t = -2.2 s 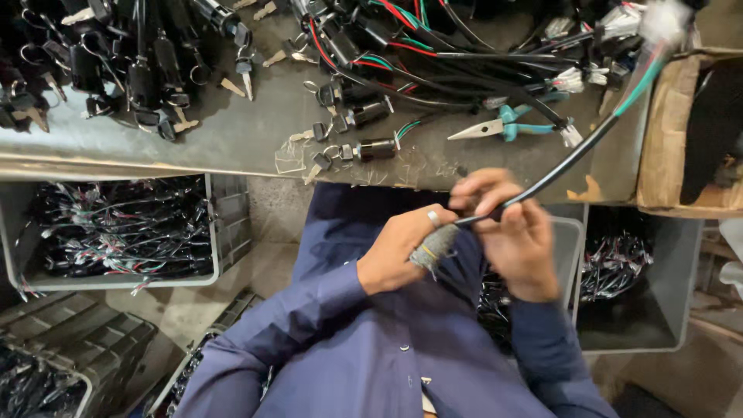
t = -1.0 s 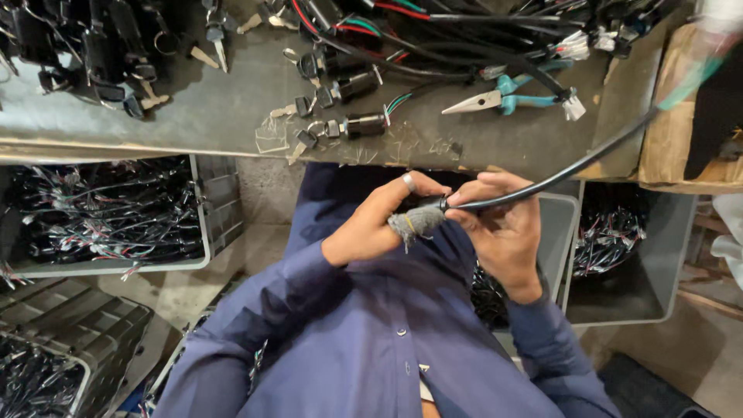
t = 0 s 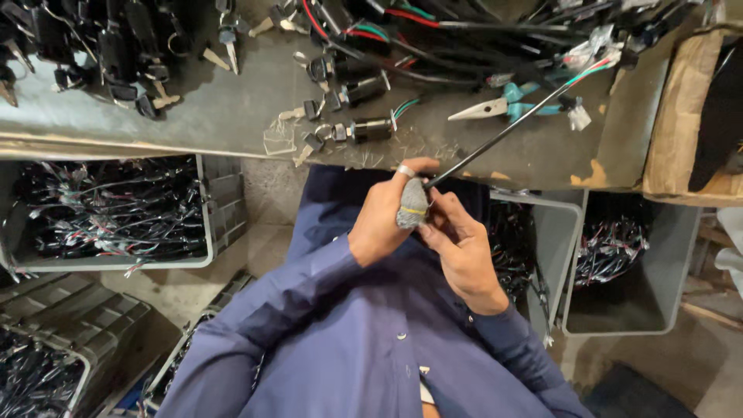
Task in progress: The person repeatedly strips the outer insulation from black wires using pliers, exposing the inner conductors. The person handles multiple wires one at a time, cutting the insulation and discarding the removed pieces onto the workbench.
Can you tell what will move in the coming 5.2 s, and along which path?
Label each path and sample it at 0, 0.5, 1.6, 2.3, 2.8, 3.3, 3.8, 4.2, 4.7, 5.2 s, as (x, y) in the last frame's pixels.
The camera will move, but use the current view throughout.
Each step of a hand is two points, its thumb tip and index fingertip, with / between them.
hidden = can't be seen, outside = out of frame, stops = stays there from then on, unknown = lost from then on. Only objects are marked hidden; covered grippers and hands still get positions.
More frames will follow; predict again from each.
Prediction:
teal-handled long-nose pliers: (506, 106) (506, 106) (464, 219) (453, 211) (445, 218) (439, 225) (449, 225) (484, 228) (495, 126) (505, 113)
ignition key switch with black cable: (482, 150) (548, 166) (505, 196) (456, 132) (457, 135) (467, 136) (481, 169) (335, 74) hidden hidden
left hand: (433, 205)/(437, 162) (462, 196)/(464, 166) (434, 230)/(442, 190) (419, 206)/(411, 190) (399, 214)/(399, 183) (392, 207)/(394, 180) (432, 244)/(452, 215) (307, 155)/(289, 103) (301, 40)/outside (371, 88)/(384, 38)
right hand: (426, 227)/(431, 194) (470, 205)/(477, 180) (467, 226)/(464, 200) (473, 225)/(463, 195) (454, 232)/(448, 211) (433, 243)/(436, 216) (432, 215)/(422, 207) (457, 218)/(464, 201) (508, 154)/(512, 116) (514, 160)/(499, 131)

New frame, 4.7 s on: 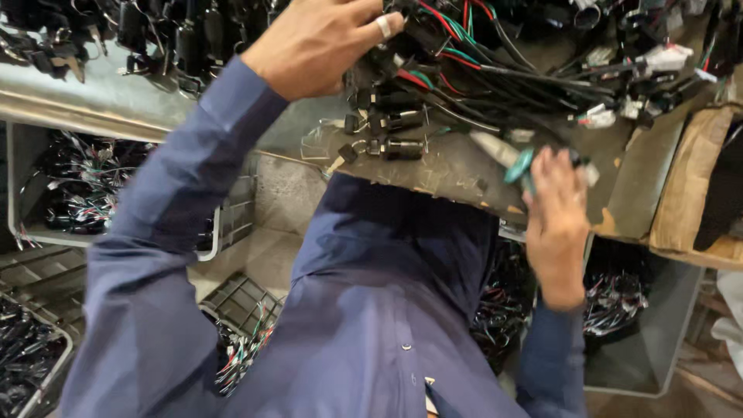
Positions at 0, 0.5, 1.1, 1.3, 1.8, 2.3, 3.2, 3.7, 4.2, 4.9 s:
teal-handled long-nose pliers: (518, 164) (530, 153) (530, 153) (530, 153) (530, 153) (530, 153) (530, 153) (530, 153) (517, 248) (496, 244)
ignition key switch with black cable: hidden (452, 76) (566, 251) (559, 244) (550, 215) (526, 237) (485, 193) (561, 217) (501, 172) (490, 193)
left hand: (352, 62)/(398, 16) (420, 111)/(439, 70) (484, 280)/(502, 255) (468, 260)/(479, 242) (454, 251)/(459, 211) (446, 254)/(465, 221) (447, 240)/(452, 209) (489, 243)/(493, 210) (457, 209)/(458, 197) (445, 249)/(464, 220)
right hand: (526, 192)/(534, 158) (535, 196)/(523, 168) (711, 206)/(666, 229) outside (486, 236)/(491, 225) (465, 238)/(475, 228) (438, 259)/(444, 229) (487, 246)/(490, 230) (487, 257)/(510, 237) (502, 267)/(495, 226)

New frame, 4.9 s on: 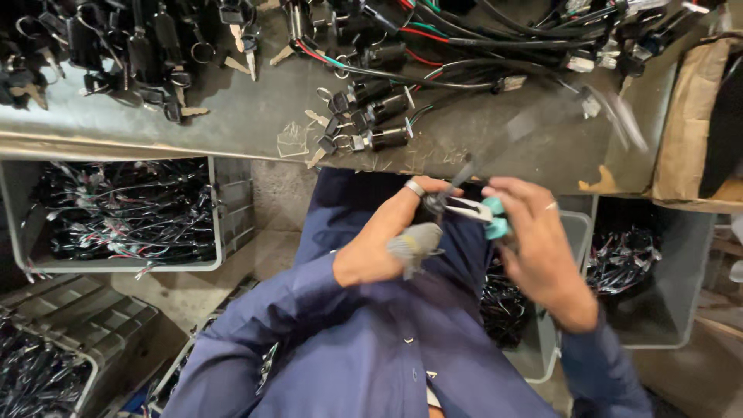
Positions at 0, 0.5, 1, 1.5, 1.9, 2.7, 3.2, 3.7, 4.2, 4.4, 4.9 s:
teal-handled long-nose pliers: (490, 215) (462, 223) (455, 224) (446, 232) (446, 235) (449, 217) (506, 155) (545, 101) stops
ignition key switch with black cable: (476, 163) (473, 141) (484, 144) (484, 147) (488, 150) (479, 148) hidden hidden hidden hidden hidden
ignition key switch with black cable: (366, 72) (366, 72) (366, 72) (366, 72) (366, 72) (366, 72) (366, 72) (377, 24) (529, 214) (564, 219) (555, 172)
left hand: (437, 226)/(453, 194) (434, 222)/(426, 209) (406, 216)/(409, 189) (401, 227)/(409, 180) (407, 220)/(410, 181) (417, 232)/(421, 182) (198, 71)/outside (352, 95)/(339, 63) (482, 252)/(486, 229) (474, 252)/(487, 233) (448, 223)/(452, 201)
right hand: (499, 237)/(486, 196) (479, 246)/(470, 212) (459, 234)/(460, 218) (439, 246)/(440, 223) (439, 251)/(442, 225) (441, 231)/(442, 209) (493, 174)/(517, 149) (526, 146)/(515, 118) (695, 177)/(635, 197) outside/(727, 204) (478, 194)/(472, 186)

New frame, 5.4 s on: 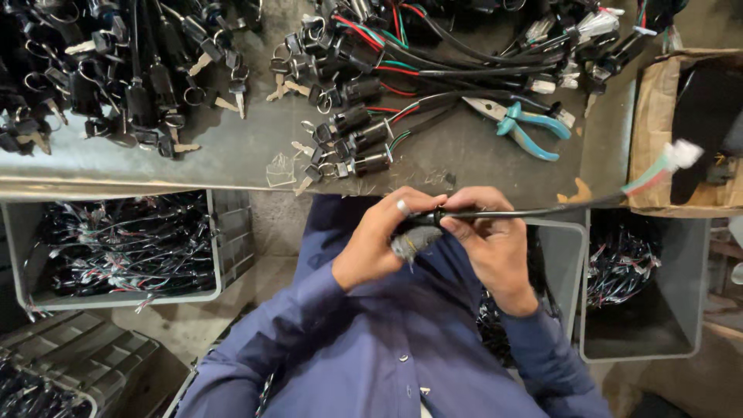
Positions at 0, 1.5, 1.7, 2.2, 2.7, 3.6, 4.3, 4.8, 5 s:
teal-handled long-nose pliers: (510, 117) (510, 117) (509, 122) (476, 222) (461, 244) (443, 235) (434, 240) (444, 256) (454, 238)
ignition key switch with black cable: (534, 211) (511, 187) (469, 121) (453, 146) (488, 209) (445, 152) (445, 161) (458, 188) (425, 137)
left hand: (434, 238)/(439, 200) (443, 216)/(443, 195) (425, 200)/(421, 189) (408, 189)/(412, 181) (432, 251)/(437, 213) (409, 234)/(405, 219) (382, 241)/(383, 207) (413, 264)/(424, 234) (370, 250)/(375, 207)
right hand: (445, 224)/(456, 205) (456, 229)/(467, 208) (502, 155)/(539, 129) (466, 255)/(465, 221) (465, 258)/(454, 224) (461, 254)/(447, 224) (435, 258)/(437, 238) (432, 253)/(431, 234) (438, 246)/(442, 231)

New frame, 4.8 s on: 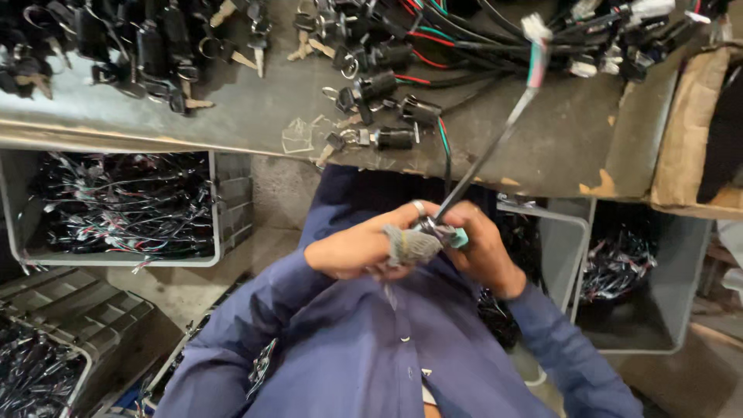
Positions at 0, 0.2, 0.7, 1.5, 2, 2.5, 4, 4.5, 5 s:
teal-handled long-nose pliers: (454, 237) (466, 219) (468, 208) (508, 120) stops
ignition key switch with black cable: (476, 168) (451, 109) hidden hidden hidden hidden hidden hidden hidden
ignition key switch with black cable: (445, 142) (445, 142) (449, 153) (505, 125) (522, 242) (575, 193) (524, 147) (496, 165) (529, 192)
left hand: (426, 242)/(438, 212) (386, 224)/(395, 180) (412, 135)/(452, 111) (464, 100)/(471, 83) (471, 259)/(484, 235) (456, 235)/(463, 221) (436, 192)/(435, 175) (438, 209)/(450, 175) (454, 215)/(454, 187)
right hand: (442, 233)/(443, 214) (449, 226)/(455, 211) (444, 223)/(449, 205) (538, 146)/(537, 106) (676, 218)/(608, 246) (720, 163)/(666, 184) (446, 231)/(446, 193) (437, 238)/(438, 208) (455, 236)/(457, 215)

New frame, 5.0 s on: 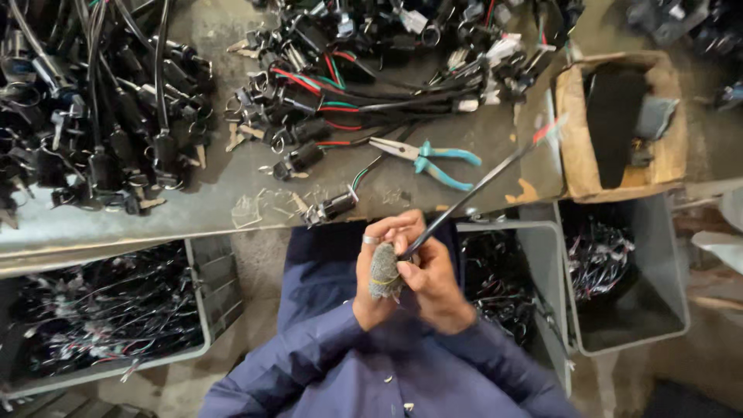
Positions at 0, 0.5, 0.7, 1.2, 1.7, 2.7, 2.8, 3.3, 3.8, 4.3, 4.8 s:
teal-handled long-nose pliers: (421, 156) (443, 182) (430, 248) (441, 245) (431, 240) (413, 259) (415, 262) (415, 270) (428, 262) (423, 265) (420, 173)
ignition key switch with black cable: (450, 211) (406, 183) (419, 170) (444, 207) (414, 177) (428, 177) (421, 185) (420, 194) (427, 205) (417, 190) hidden
left hand: (402, 245)/(399, 220) (383, 236)/(371, 228) (383, 222)/(384, 212) (399, 253)/(404, 219) (399, 247)/(395, 232) (371, 248)/(369, 227) (372, 253)/(368, 225) (388, 267)/(388, 234) (409, 283)/(420, 246) (388, 272)/(385, 230) (282, 222)/(284, 158)
right hand: (399, 264)/(401, 245) (435, 204)/(452, 186) (416, 273)/(418, 248) (446, 247)/(435, 220) (450, 259)/(434, 229) (419, 268)/(423, 261) (417, 271)/(422, 262) (415, 275)/(409, 255) (406, 268)/(404, 245) (417, 274)/(418, 257) (429, 199)/(432, 160)

